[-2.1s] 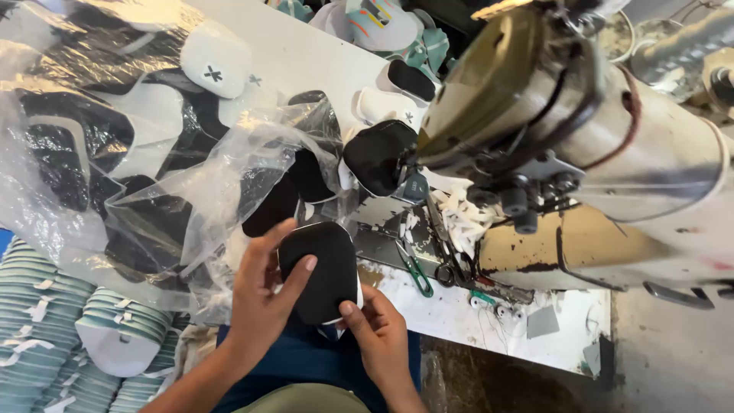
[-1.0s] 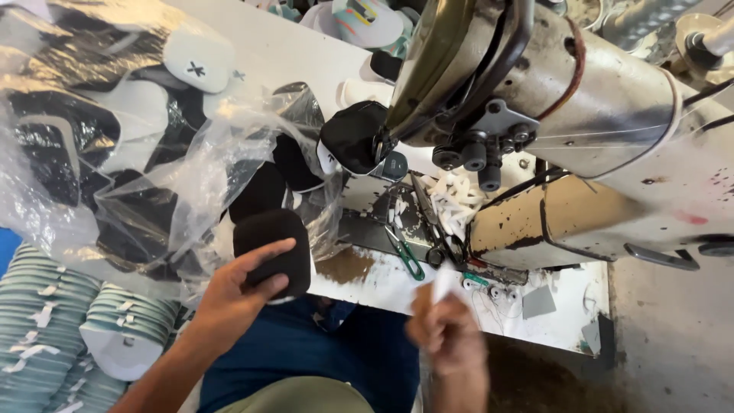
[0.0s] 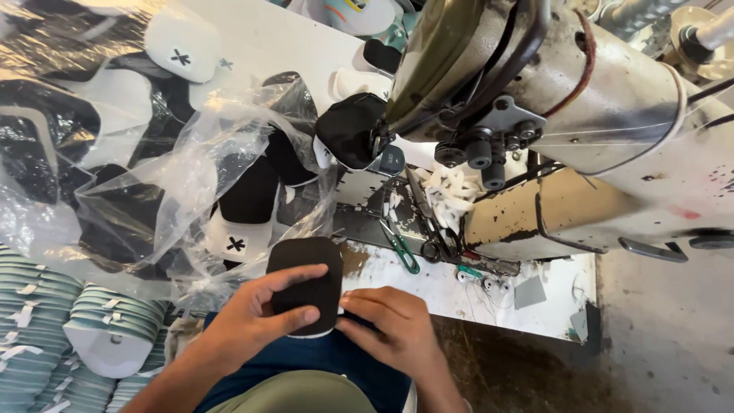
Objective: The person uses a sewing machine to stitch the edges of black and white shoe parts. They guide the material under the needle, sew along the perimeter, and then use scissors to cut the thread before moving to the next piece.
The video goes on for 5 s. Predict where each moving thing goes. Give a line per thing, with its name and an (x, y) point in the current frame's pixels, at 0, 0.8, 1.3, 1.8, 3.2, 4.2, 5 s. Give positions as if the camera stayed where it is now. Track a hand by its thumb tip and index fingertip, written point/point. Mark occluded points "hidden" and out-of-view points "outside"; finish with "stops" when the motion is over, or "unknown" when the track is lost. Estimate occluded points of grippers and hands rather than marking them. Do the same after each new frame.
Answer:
black and white shoe tongue: (304, 286) (326, 281) (347, 231) (337, 178) (322, 153) (337, 160) (354, 130)
left hand: (312, 314)/(323, 272) (328, 310)/(342, 283) (363, 256)/(366, 206) (343, 197)/(351, 142) (332, 178)/(323, 149) (354, 185)/(347, 152) (254, 205)/(223, 160)
right hand: (341, 325)/(347, 305) (358, 291)/(354, 278) (382, 216)/(379, 208) (368, 183)/(388, 190) (367, 174)/(391, 184) (376, 192)/(396, 200) (542, 242)/(564, 244)

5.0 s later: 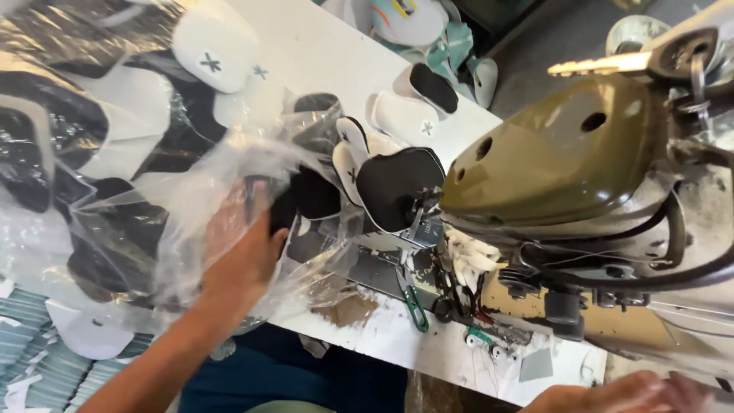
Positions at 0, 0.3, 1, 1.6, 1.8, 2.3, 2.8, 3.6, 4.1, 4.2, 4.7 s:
black and white shoe tongue: (267, 206) (280, 221) (338, 355) (344, 360) (358, 344) (396, 247) (388, 222) (398, 176) (368, 186) (375, 181) (371, 210)
left hand: (284, 233)/(259, 182) (292, 220)/(254, 168) (341, 369)/(355, 341) (351, 412)/(368, 356) (362, 393)/(384, 337) (415, 293)/(416, 229) (394, 268)/(412, 210) (396, 215)/(429, 159) (385, 236)/(377, 191) (366, 205)/(359, 175) (373, 252)/(373, 223)
right hand: (606, 361)/(628, 367) (456, 329)/(467, 322) (382, 352)/(353, 345) (366, 383)/(366, 374) (396, 343)/(395, 328) (434, 230)/(451, 252) (412, 256)/(436, 265) (415, 231)/(436, 250) (413, 234)/(438, 249) (416, 233)/(440, 251) (428, 226)/(444, 252)

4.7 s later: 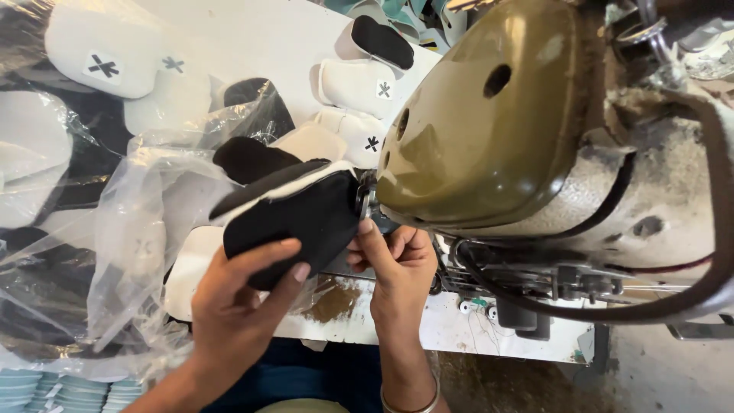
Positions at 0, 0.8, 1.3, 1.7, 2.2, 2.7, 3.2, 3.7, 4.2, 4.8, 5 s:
black and white shoe tongue: (294, 225) (321, 202) (329, 157) (319, 172) stops
black and white shoe tongue: (193, 271) (193, 271) (193, 271) (191, 245) (238, 285) (312, 359) (297, 352) (293, 330) (285, 343) (283, 353) (290, 354)
left hand: (302, 274)/(289, 246) (349, 257)/(343, 222) (344, 208)/(350, 180) (223, 281)/(203, 252) (194, 324)/(184, 298) outside (264, 393)/(284, 355) outside/(301, 375) outside/(298, 375) outside/(294, 392) outside/(304, 402)
right hand: (370, 225)/(394, 249) (377, 227)/(400, 246) (609, 292)/(647, 321) (616, 334)/(645, 344) (296, 361)/(312, 332) (371, 366)/(300, 367) (313, 406)/(302, 392) (315, 411)/(311, 403) outside outside/(330, 399) (335, 412)/(331, 388)

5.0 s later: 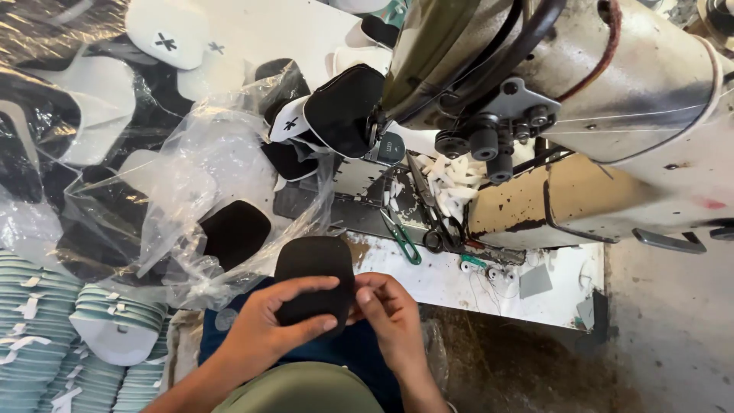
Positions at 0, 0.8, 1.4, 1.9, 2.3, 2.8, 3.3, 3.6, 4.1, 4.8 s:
black and white shoe tongue: (314, 285) (339, 205) (332, 153) (334, 126) (336, 104) (319, 133) (325, 158) (332, 139) (341, 105) (348, 107)
left hand: (328, 324)/(332, 285) (363, 231)/(360, 184) (350, 181)/(349, 124) (335, 153)/(353, 93) (340, 132)/(355, 64) (317, 142)/(308, 114) (334, 188)/(334, 165) (347, 164)/(342, 135) (351, 122)/(357, 101) (233, 243)/(226, 200)
right hand: (358, 298)/(354, 285) (374, 197)/(392, 197) (359, 178)/(379, 177) (355, 164)/(374, 175) (363, 145)/(383, 167) (365, 152)/(390, 169) (367, 160)/(388, 173) (367, 160)/(389, 173) (588, 220)/(616, 231) (361, 236)/(379, 219)

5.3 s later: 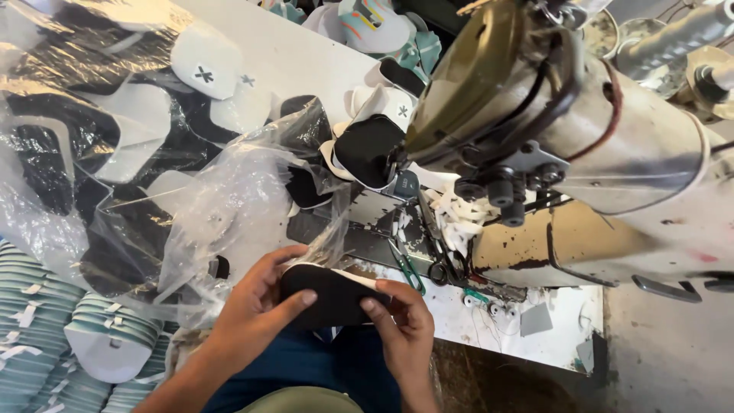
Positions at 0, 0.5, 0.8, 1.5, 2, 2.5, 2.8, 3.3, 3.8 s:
black and white shoe tongue: (333, 296) (317, 309) (328, 316) (341, 313) (359, 266) (367, 192) (359, 179) (363, 157) (365, 134)
left hand: (312, 299)/(308, 252) (296, 285)/(290, 252) (300, 302)/(299, 293) (348, 344)/(354, 312) (368, 313)/(377, 262) (382, 237)/(372, 184) (367, 225)/(375, 174) (359, 200)/(378, 152) (369, 183)/(383, 128)
right hand: (365, 306)/(375, 287) (357, 328)/(360, 321) (368, 329)/(369, 323) (371, 338)/(387, 325) (387, 270)/(387, 257) (395, 205)/(405, 213) (378, 229)/(398, 227) (379, 214)/(398, 222) (389, 194)/(405, 216)

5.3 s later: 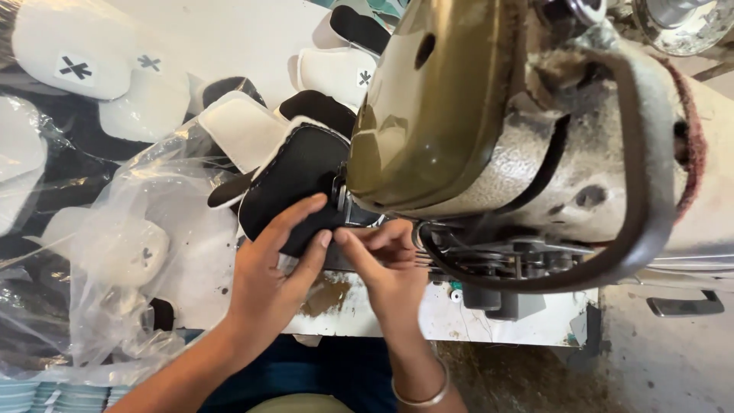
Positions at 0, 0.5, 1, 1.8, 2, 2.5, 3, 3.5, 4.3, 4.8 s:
black and white shoe tongue: (294, 188) (306, 168) (293, 180) stops
black and white shoe tongue: (105, 245) (105, 245) (73, 257) (267, 355) (272, 352) (272, 350) (282, 355) (276, 348) (253, 354) (267, 360)
left hand: (327, 239)/(318, 200) (309, 220)/(313, 181) (109, 291)/(85, 265) (233, 394)/(234, 348) (263, 403)/(266, 353) (261, 404)/(271, 354) (239, 393)/(269, 347) (242, 402)/(266, 347) (251, 410)/(259, 357) outside/(278, 370)
right hand: (356, 236)/(382, 239) (590, 304)/(631, 326) (469, 302)/(494, 304) (311, 397)/(320, 360) (319, 400)/(327, 369) (309, 406)/(317, 395) outside/(327, 392) (306, 399)/(321, 388) (380, 333)/(420, 294) (321, 391)/(320, 373)

